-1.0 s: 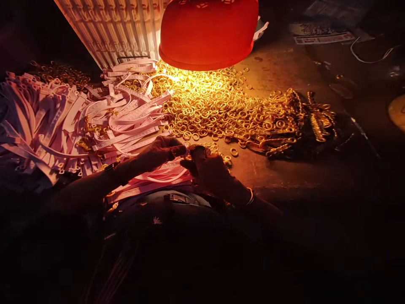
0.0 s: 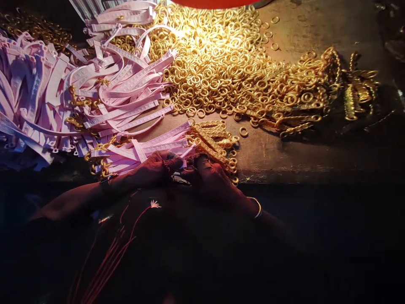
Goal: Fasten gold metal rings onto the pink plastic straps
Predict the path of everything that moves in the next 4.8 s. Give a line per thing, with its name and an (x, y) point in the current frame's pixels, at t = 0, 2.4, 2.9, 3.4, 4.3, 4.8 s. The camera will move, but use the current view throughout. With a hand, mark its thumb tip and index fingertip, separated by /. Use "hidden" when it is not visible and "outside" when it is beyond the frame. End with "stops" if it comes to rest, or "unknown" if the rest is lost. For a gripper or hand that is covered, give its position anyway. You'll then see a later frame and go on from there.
pink plastic strap: (185, 155) (161, 163) stops
pink plastic strap: hidden (156, 115) (162, 111) (156, 106) (149, 110) (152, 111)
twisted gold link with rings: (189, 165) (208, 144) hidden hidden hidden hidden
twisted gold link with rings: hidden hidden (296, 123) (286, 103) (156, 109) (156, 112)
left hand: (188, 160)/(179, 169) (149, 134)/(147, 133) (161, 115)/(158, 117) (164, 112)/(165, 124) (162, 111)/(160, 118) (165, 107)/(161, 115)
right hand: (184, 171)/(188, 166) (212, 119)/(204, 117) (275, 133)/(281, 125) (281, 99)/(277, 98) unknown

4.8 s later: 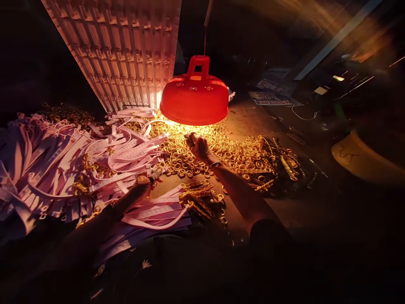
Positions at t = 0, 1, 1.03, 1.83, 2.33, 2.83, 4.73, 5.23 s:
pink plastic strap: (151, 176) (156, 159) (156, 159) (148, 185) (155, 175) (155, 170) (159, 170) (159, 172)
twisted gold link with rings: (154, 177) (165, 165) (165, 165) (158, 179) (164, 167) (168, 169) (165, 165) (172, 168)
left hand: (162, 174)/(158, 178) (168, 167)/(163, 168) (167, 166)/(163, 168) (164, 176)/(158, 178) (167, 163)/(159, 172) (168, 167)/(166, 179) (171, 157)/(173, 166) (176, 164)/(175, 166)

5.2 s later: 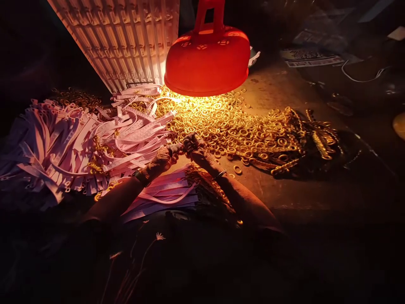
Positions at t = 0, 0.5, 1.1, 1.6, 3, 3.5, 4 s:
pink plastic strap: (168, 154) (169, 156) (170, 180) (171, 190) (155, 184) (157, 178) (157, 178)
twisted gold link with rings: (179, 148) (179, 152) (183, 172) (181, 180) (201, 179) hidden hidden
left hand: (183, 144)/(182, 145) (186, 152)/(182, 156) (184, 169)/(178, 174) (182, 187)/(176, 191) (137, 188)/(130, 191) unknown

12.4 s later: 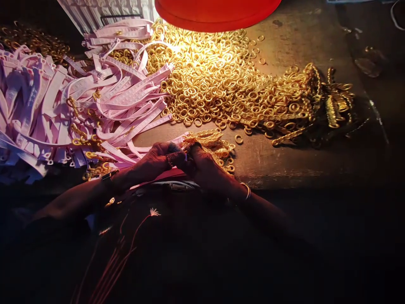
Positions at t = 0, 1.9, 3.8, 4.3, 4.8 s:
pink plastic strap: (168, 165) (161, 169) (155, 158) stops
left hand: (189, 155)/(182, 162) (161, 172)/(150, 173) unknown

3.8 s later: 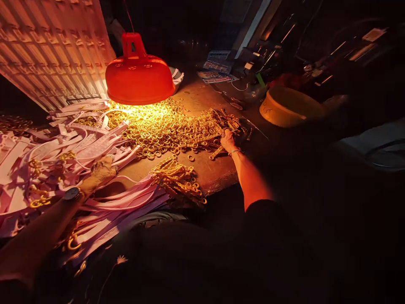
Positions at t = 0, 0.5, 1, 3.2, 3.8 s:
twisted gold link with rings: hidden hidden (165, 146) (134, 155) (140, 153)

